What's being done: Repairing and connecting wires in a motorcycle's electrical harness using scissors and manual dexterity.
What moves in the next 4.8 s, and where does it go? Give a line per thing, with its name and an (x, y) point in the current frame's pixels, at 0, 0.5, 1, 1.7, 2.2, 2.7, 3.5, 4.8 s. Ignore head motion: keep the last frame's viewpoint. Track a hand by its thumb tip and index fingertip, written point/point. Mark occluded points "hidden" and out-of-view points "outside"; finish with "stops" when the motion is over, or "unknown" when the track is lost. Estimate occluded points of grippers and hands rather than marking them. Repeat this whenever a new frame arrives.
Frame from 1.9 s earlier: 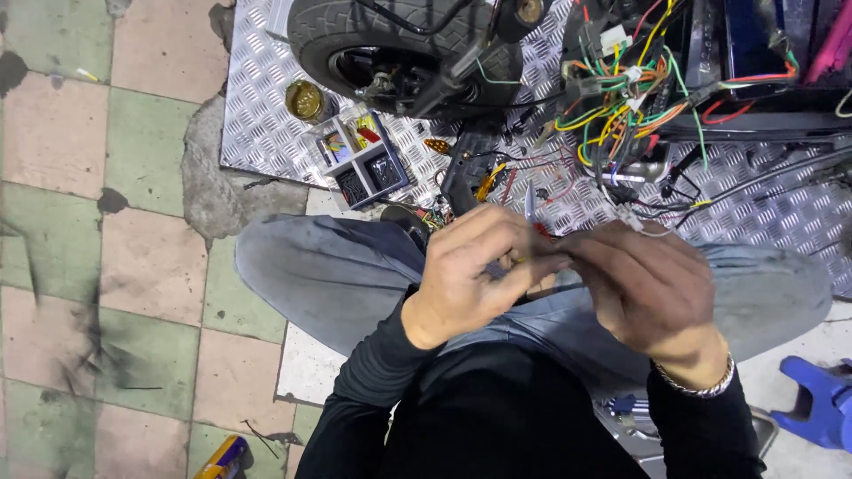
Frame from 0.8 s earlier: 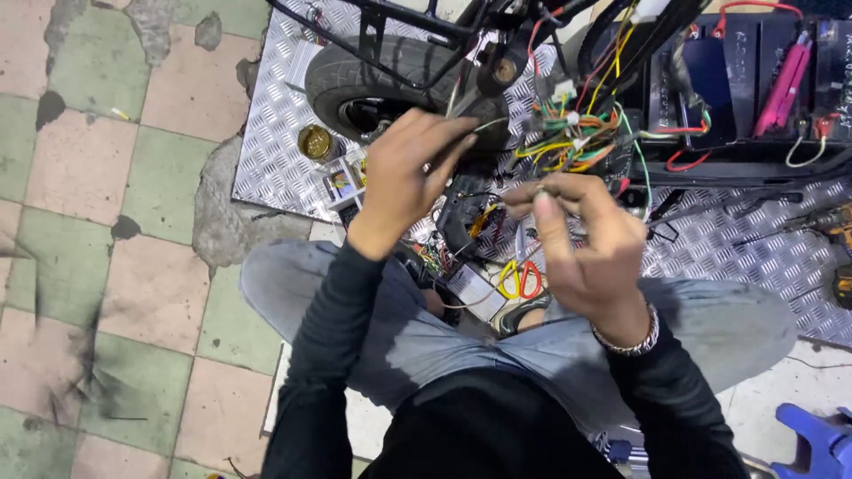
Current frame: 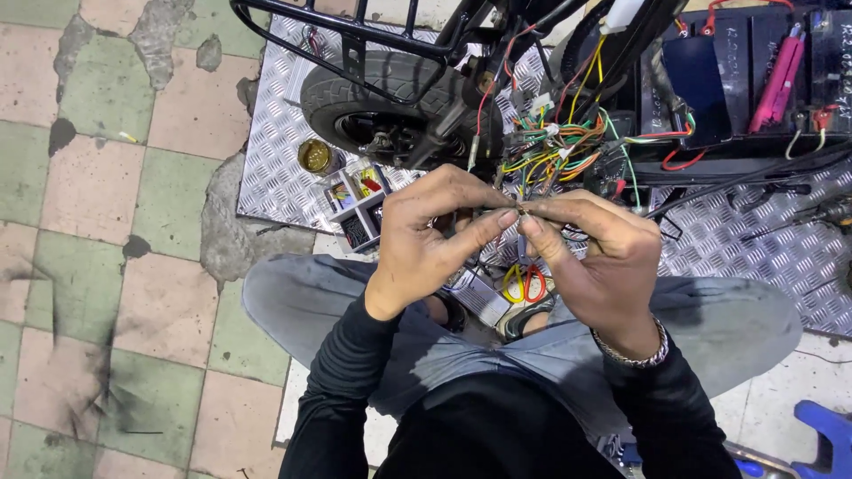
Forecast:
green wire with red lead: (474, 170) (470, 165) (486, 208) (491, 175) (496, 178) (481, 172) (466, 187) (455, 193)
thin wire with white connector: (527, 212) (526, 212) (527, 214) (521, 219) (521, 214) (520, 215) (525, 215) (511, 222)
left hand: (512, 213)/(508, 200) (513, 219)/(511, 198) (515, 220)/(514, 206) (509, 221)/(507, 213) (511, 215)/(512, 208) (507, 240)/(508, 222) (513, 207)/(517, 206) (490, 244)/(504, 219)
right hand: (522, 213)/(526, 213) (515, 215)/(519, 216) (530, 207)/(525, 209) (530, 212)/(519, 213) (521, 219)/(511, 220) (533, 214)/(509, 225) (528, 222)/(531, 213) (516, 241)/(510, 226)

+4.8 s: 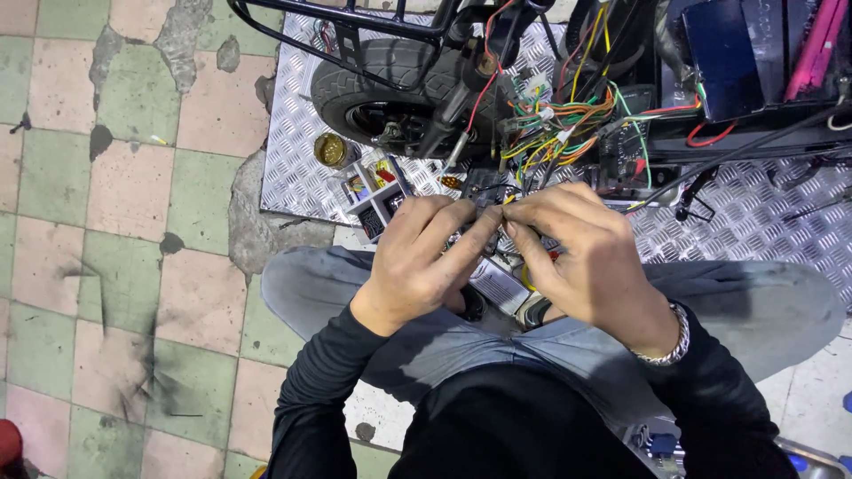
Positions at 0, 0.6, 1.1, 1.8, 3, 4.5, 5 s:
green wire with red lead: (441, 184) (492, 190) (499, 204) (467, 204) hidden (513, 232) (480, 192)
thin wire with white connector: (506, 213) (501, 217) (523, 225) (496, 216) (508, 214) (557, 241) (564, 242)
left hand: (485, 236)/(497, 209) (489, 230)/(486, 216) (482, 229)/(491, 213) (478, 220)/(480, 164) (467, 313)/(496, 218) (520, 264)/(519, 248) (519, 257)/(507, 242)
right hand: (511, 232)/(504, 217) (499, 247)/(500, 221) (509, 238)/(510, 230) (503, 215)/(495, 215) (510, 221)/(507, 223) (521, 265)/(528, 260) (520, 259)/(524, 257)

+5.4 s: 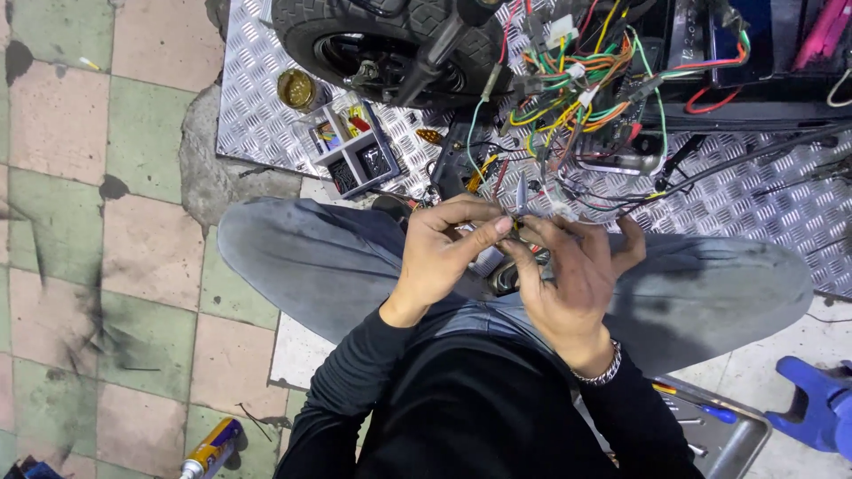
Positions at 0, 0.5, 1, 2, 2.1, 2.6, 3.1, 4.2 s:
green wire with red lead: (470, 146) (468, 148) (480, 157) (494, 168) (491, 169) (474, 172) (478, 161) (475, 158)
thin wire with white connector: (564, 213) (550, 212) (555, 207) (543, 214) (543, 213) (523, 218) (537, 217) (530, 218)
left hand: (511, 226)/(505, 214) (483, 211)/(484, 203) (483, 208)/(487, 198) (509, 221)/(510, 211) (508, 224)/(510, 208) (494, 238)/(489, 228) (492, 235)/(488, 221) (487, 230)/(488, 220)
right hand: (499, 235)/(527, 220) (488, 236)/(497, 226) (503, 225)/(505, 225) (515, 234)/(503, 244) (517, 228)/(502, 234) (502, 243)/(516, 202) (505, 239)/(501, 225) (498, 243)/(515, 240)

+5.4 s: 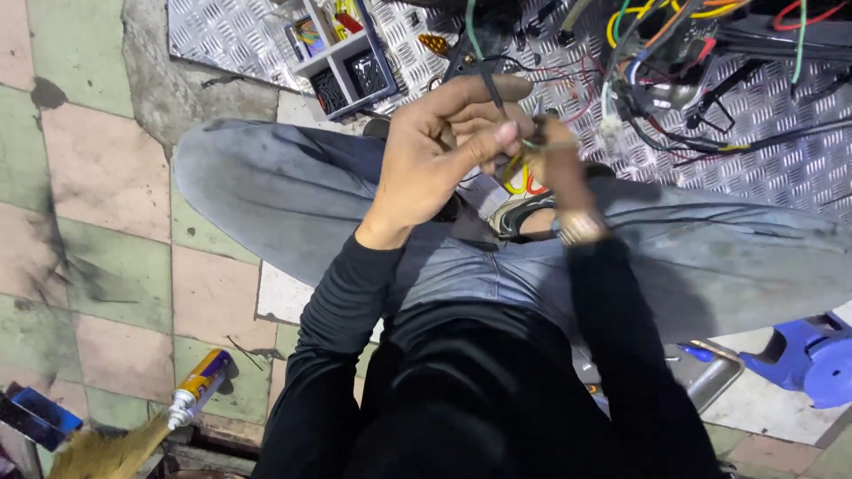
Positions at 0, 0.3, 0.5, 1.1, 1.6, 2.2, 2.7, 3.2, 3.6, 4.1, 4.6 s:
orange lighter: hidden hidden hidden (520, 117) (543, 107) (519, 123) (518, 127) (517, 110) (515, 107) (513, 114) (509, 131)
green wire with red lead: (473, 33) (475, 13) outside outside (513, 22) (498, 32) stops
left hand: (511, 136)/(519, 85) (508, 121)/(504, 65) (519, 127)/(516, 65) (487, 114)/(485, 107) (506, 144)/(503, 136) (488, 151)/(484, 149) stops
right hand: (546, 122)/(534, 114) (504, 94)/(504, 87) (495, 88)/(502, 81) (518, 114)/(530, 109) (500, 103)/(522, 104) (485, 153)/(500, 90) (483, 127)/(497, 99) (488, 127)/(505, 73) (481, 125)/(500, 74) (477, 129)/(492, 81) (486, 143)/(492, 101)

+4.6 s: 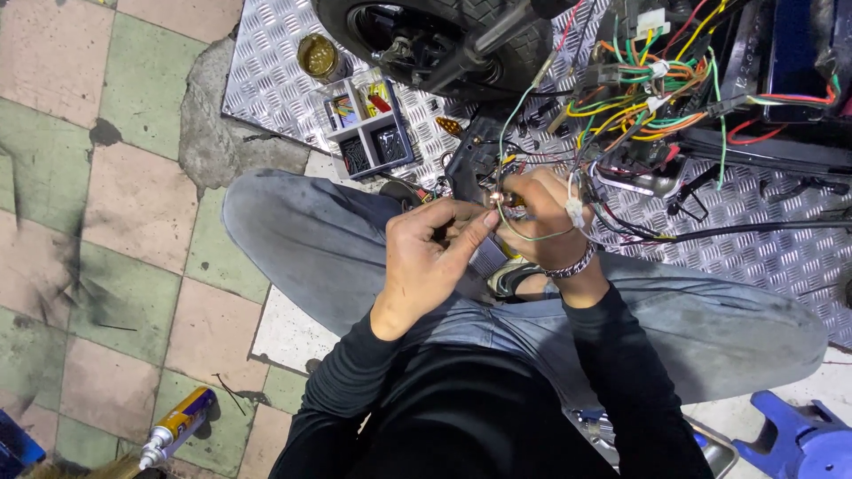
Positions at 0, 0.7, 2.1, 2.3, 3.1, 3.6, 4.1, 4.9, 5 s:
orange lighter: (510, 202) (560, 282) (578, 289) (587, 298) (657, 278) (699, 216) (705, 201) (743, 243) (772, 245)
green wire with red lead: (503, 130) (490, 116) (490, 86) (508, 89) (520, 58) (533, 67) (520, 69) (481, 67) (477, 66)
thin wire with white connector: (575, 210) (576, 204) (521, 182) (533, 177) (534, 180) (563, 197) (537, 198) (527, 181) (527, 184)
thick black cable: (759, 226) (759, 226) (836, 313) outside outside outside (849, 214) (798, 197) (822, 199)
left hand: (491, 218)/(488, 216) (526, 223)/(518, 205) (555, 205)/(538, 192) (579, 182)/(553, 180) (599, 136)/(617, 103) (671, 143)/(669, 116) (618, 152)/(610, 129) (566, 143)/(558, 132) (559, 138)/(551, 124)
right hand: (490, 211)/(496, 177) (515, 283)/(520, 274) (521, 233)/(538, 191) (525, 238)/(541, 197) (584, 231)/(626, 190) (642, 185)/(642, 169) (662, 164)/(657, 152) (723, 210)/(713, 207) (742, 205)/(731, 213)

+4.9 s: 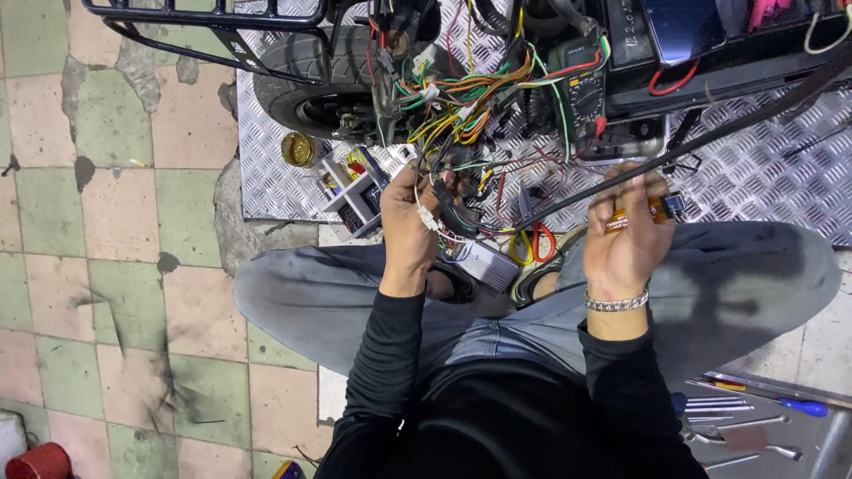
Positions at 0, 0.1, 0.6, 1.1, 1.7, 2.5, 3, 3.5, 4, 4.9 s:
red and yellow handled scissors: (530, 236) (530, 236) (530, 236) (530, 236) (530, 236) (530, 236) (530, 236) (512, 242) (512, 233) (581, 272)
orange lighter: (648, 212) (653, 210) (680, 224) (650, 81) (635, 137) (516, 298) (526, 256) (505, 232) (485, 209) (485, 209)
green wire with red lead: (382, 130) (379, 131) (365, 136) (344, 146) (332, 142) (369, 134) stops
thin wire with white connector: (427, 217) (430, 219) (437, 224) (431, 217) (428, 213) (435, 247) (414, 245) (417, 230) stops
thick black cable: (679, 152) (677, 153) (688, 150) (695, 132) (700, 140) (641, 176) (574, 200) stops
left hand: (448, 175)/(444, 166) (440, 173)/(438, 161) (414, 176)/(414, 160) (397, 174)/(389, 163) (385, 175)/(377, 158) (522, 260)/(521, 245) (463, 249)/(466, 246) (460, 251)/(465, 250) (469, 248)/(477, 240) (506, 279)/(510, 270)
right hand: (644, 179)/(635, 178) (643, 172)/(638, 183) (630, 194)/(661, 185) (591, 60)/(607, 56) (601, 111)/(603, 106) (503, 280)/(499, 283) (522, 249)/(519, 250) (519, 240)/(524, 238) (521, 236)/(530, 239) (517, 270)/(546, 254)

